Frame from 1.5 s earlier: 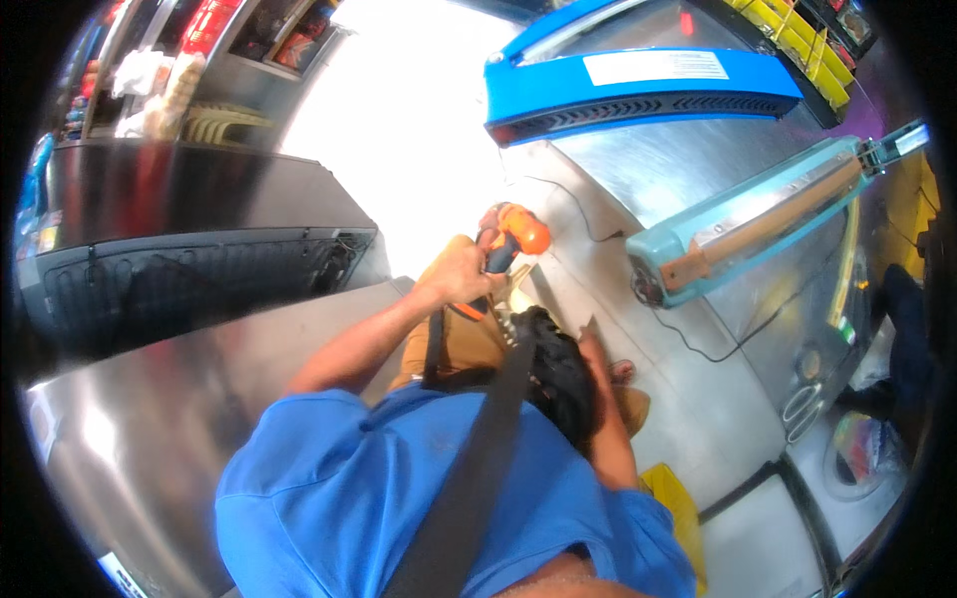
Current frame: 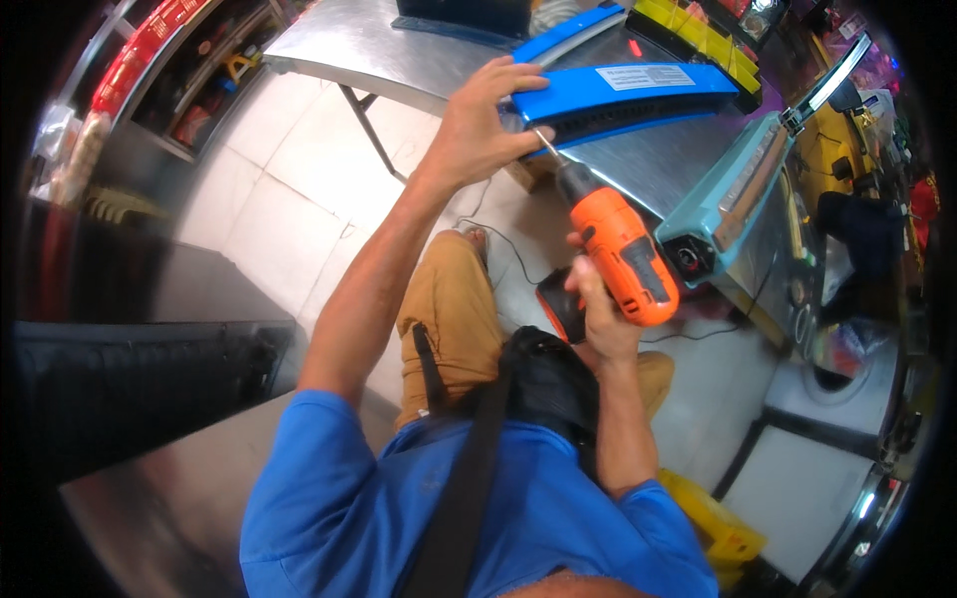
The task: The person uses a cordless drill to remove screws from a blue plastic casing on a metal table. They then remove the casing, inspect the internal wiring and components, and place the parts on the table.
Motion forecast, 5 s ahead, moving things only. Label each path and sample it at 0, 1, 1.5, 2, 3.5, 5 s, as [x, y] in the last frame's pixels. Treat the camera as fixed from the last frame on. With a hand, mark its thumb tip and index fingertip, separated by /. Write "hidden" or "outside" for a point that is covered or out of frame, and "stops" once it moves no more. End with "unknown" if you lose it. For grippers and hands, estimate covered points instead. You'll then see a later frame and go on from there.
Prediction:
orange cordless drill: [616, 251] [604, 246] [603, 246] [604, 249] [576, 260] [570, 264]
left hand: [545, 132]/[544, 84] [559, 140]/[559, 85] [554, 133]/[560, 83] [525, 131]/[533, 117] [524, 155]/[552, 80] [523, 150]/[549, 79]
right hand: [580, 262]/[593, 227] [561, 256]/[590, 217] [557, 259]/[589, 215] [563, 256]/[598, 211] [548, 262]/[571, 229] [540, 263]/[563, 236]

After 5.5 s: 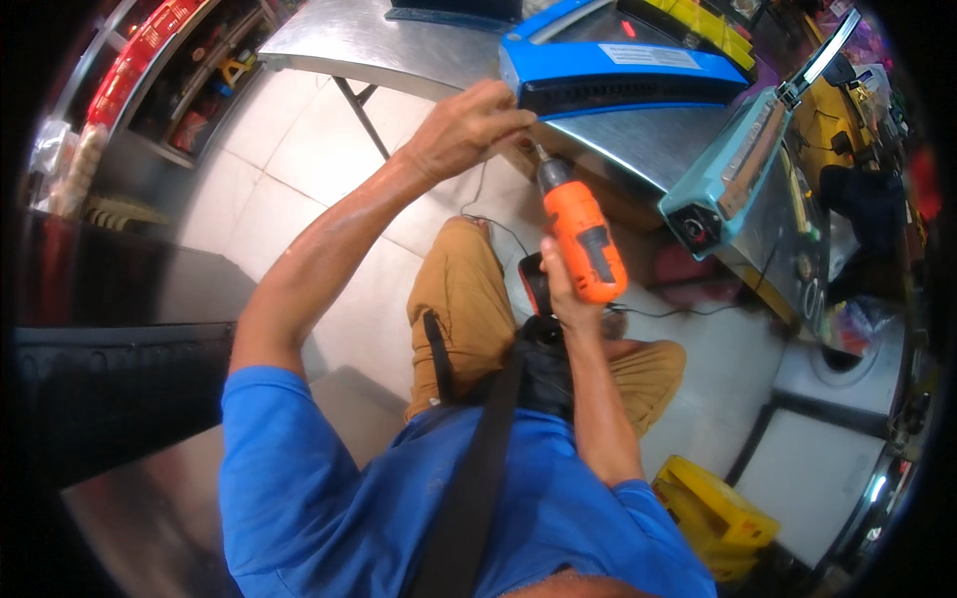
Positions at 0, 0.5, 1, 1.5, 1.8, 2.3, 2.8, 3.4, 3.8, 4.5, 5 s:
orange cordless drill: [580, 239] [597, 248] [594, 258] [596, 258] [604, 265] [602, 265] [602, 254] [606, 254] [615, 249] [619, 247] [622, 245]
blue heat sealer casing: [628, 70] [628, 70] [628, 70] [628, 70] [628, 70] [628, 70] [628, 70] [600, 48] stops
black vented base panel: [630, 93] [630, 93] [630, 93] [630, 93] [630, 93] [630, 93] [630, 93] [602, 90] [597, 74] stops
left hand: [521, 135]/[530, 121] [523, 127]/[517, 116] [487, 97]/[483, 95] [469, 83]/[464, 91] [466, 77]/[471, 91] [461, 79]/[472, 88] [471, 90]/[478, 101] [481, 128]/[490, 143] [474, 96]/[485, 109] [470, 92]/[484, 101] [473, 94]/[484, 101]
right hand: [550, 241]/[567, 222] [564, 248]/[568, 235] [564, 256]/[571, 238] [566, 255]/[574, 235] [574, 264]/[578, 246] [569, 267]/[573, 247] [567, 250]/[571, 228] [568, 249]/[572, 226] [575, 241]/[579, 217] stops

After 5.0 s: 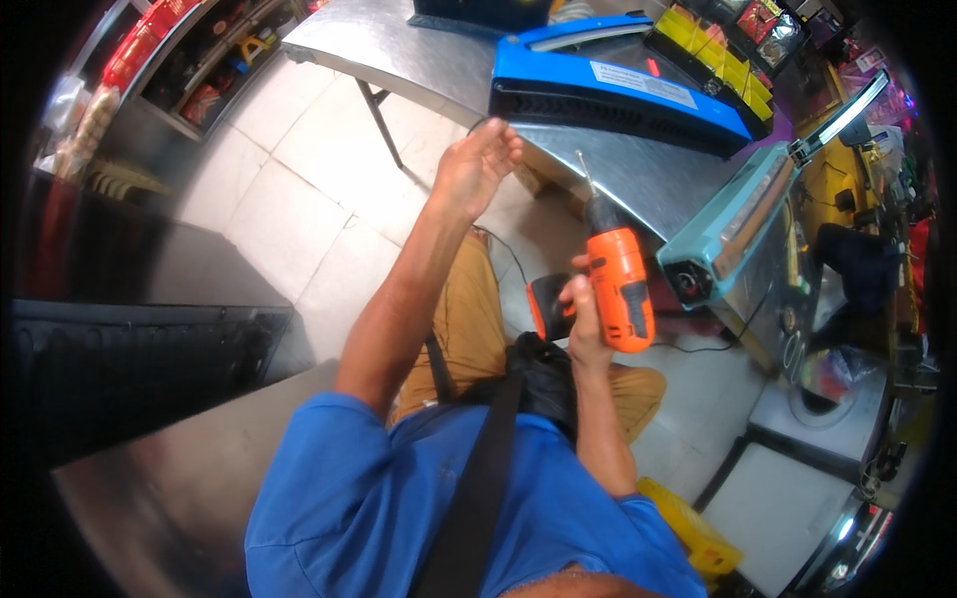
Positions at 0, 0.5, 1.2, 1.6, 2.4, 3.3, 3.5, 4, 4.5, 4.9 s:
orange cordless drill: [618, 287] [621, 290] [613, 293] [572, 272] [547, 239] [550, 251] [552, 251] [552, 248] [549, 253] [559, 258]
right hand: [578, 281]/[584, 258] [581, 283]/[589, 257] [576, 286]/[582, 263] [545, 268]/[572, 234] [514, 240]/[559, 193] [518, 250]/[562, 204] [524, 249]/[558, 210] [523, 247]/[555, 207] [522, 252]/[553, 212] [528, 259]/[563, 218]

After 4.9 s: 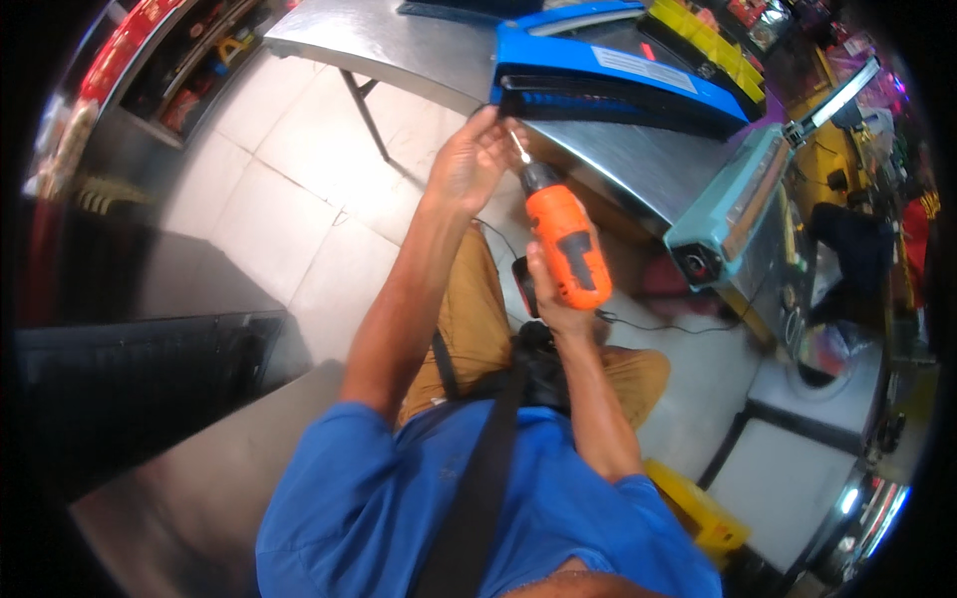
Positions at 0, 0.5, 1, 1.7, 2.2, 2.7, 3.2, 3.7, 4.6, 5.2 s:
orange cordless drill: [565, 244] [601, 263] [643, 215] [722, 272] [722, 258] [725, 247] [730, 232] stops
blue heat sealer casing: [628, 75] [628, 75] [628, 75] [628, 75] [628, 75] [628, 75] [616, 79] [607, 75] stops
black vented base panel: [621, 102] [598, 98] [598, 98] [598, 98] [598, 98] [598, 98] [587, 98] stops
teal heat sealer: [733, 206] [733, 206] [741, 208] [763, 232] [762, 229] [766, 241] stops
left hand: [490, 112]/[500, 116] [488, 106]/[485, 103] [458, 96]/[453, 93] [446, 89]/[437, 85] [446, 95]/[434, 88] [501, 91]/[487, 73] [666, 130]/[662, 66] [670, 121]/[657, 69] [671, 122]/[658, 70] [666, 128]/[661, 69]
right hand: [533, 247]/[567, 203] [573, 262]/[625, 219] [614, 205]/[677, 184] [698, 259]/[710, 254] [699, 246]/[716, 232] [714, 230]/[715, 217] [727, 215]/[714, 204] [742, 211]/[726, 196] [738, 209]/[722, 194] [734, 203]/[719, 191]

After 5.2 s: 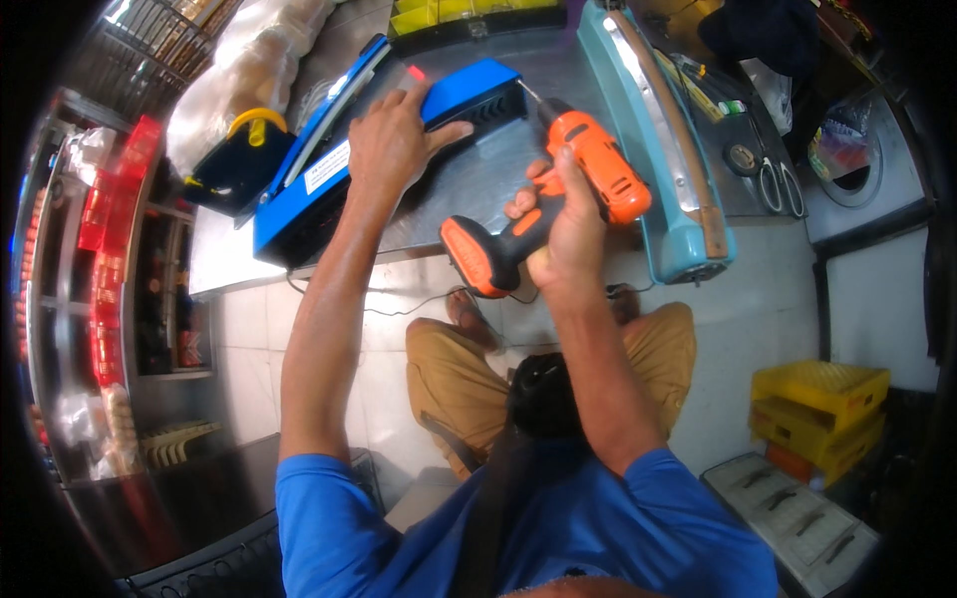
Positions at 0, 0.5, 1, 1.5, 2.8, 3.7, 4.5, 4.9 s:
orange cordless drill: [589, 172] [590, 173] [595, 188] [590, 187] [604, 176] [621, 153] [603, 266] [605, 262]
blue heat sealer casing: [381, 149] [382, 150] [382, 152] [383, 151] [381, 139] [396, 112] [376, 176] [371, 177]
black vented base panel: [398, 169] [397, 171] [396, 170] [397, 170] [396, 160] [412, 134] [395, 193] [387, 191]
left hand: [471, 132]/[425, 85] [469, 136]/[426, 87] [465, 149]/[427, 86] [468, 151]/[425, 85] [492, 113]/[445, 85] [504, 81]/[477, 61] [489, 166]/[443, 140] [486, 170]/[443, 130]
right hand: [566, 151]/[553, 146] [569, 153]/[554, 148] [586, 168]/[563, 162] [576, 164]/[556, 166] [603, 138]/[575, 153] [621, 111]/[598, 134] [556, 259]/[561, 258] [564, 258]/[577, 257]

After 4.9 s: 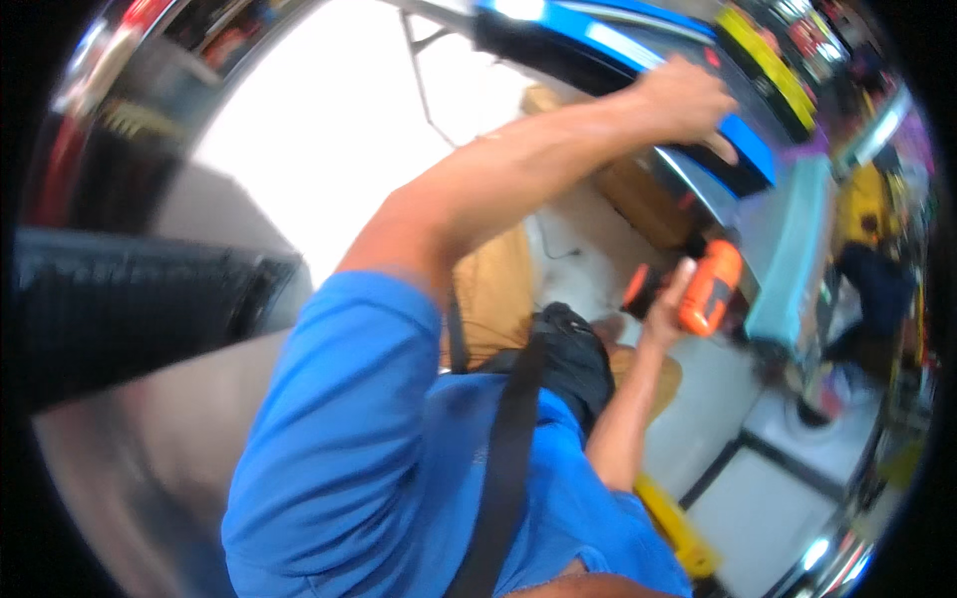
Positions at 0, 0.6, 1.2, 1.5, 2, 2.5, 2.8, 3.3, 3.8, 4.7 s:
orange cordless drill: [706, 287] [687, 295] [691, 296] [695, 298] [701, 302] [698, 301] [702, 298] [704, 299] [702, 302] [728, 304]
blue heat sealer casing: [628, 67] [618, 83] [616, 80] [615, 82] [615, 82] [616, 82] [617, 81] [615, 81] [620, 85] [620, 77]
black vented base panel: [615, 85] [608, 105] [608, 102] [606, 103] [606, 103] [607, 103] [608, 102] [606, 102] [611, 105] [607, 98]
left hand: [722, 160]/[710, 107] [706, 154]/[707, 100] [705, 152]/[701, 97] [703, 152]/[700, 97] [703, 154]/[701, 98] [703, 155]/[703, 98] [704, 155]/[702, 99] [703, 156]/[701, 98] [686, 158]/[713, 97] [481, 58]/[451, 44]
right hand: [685, 258]/[688, 266] [671, 271]/[705, 268] [676, 277]/[718, 272] [678, 277]/[724, 272] [686, 281]/[691, 272] [683, 279]/[684, 272] [685, 274]/[685, 273] [680, 275]/[711, 266] [680, 280]/[713, 271] [713, 283]/[720, 272]

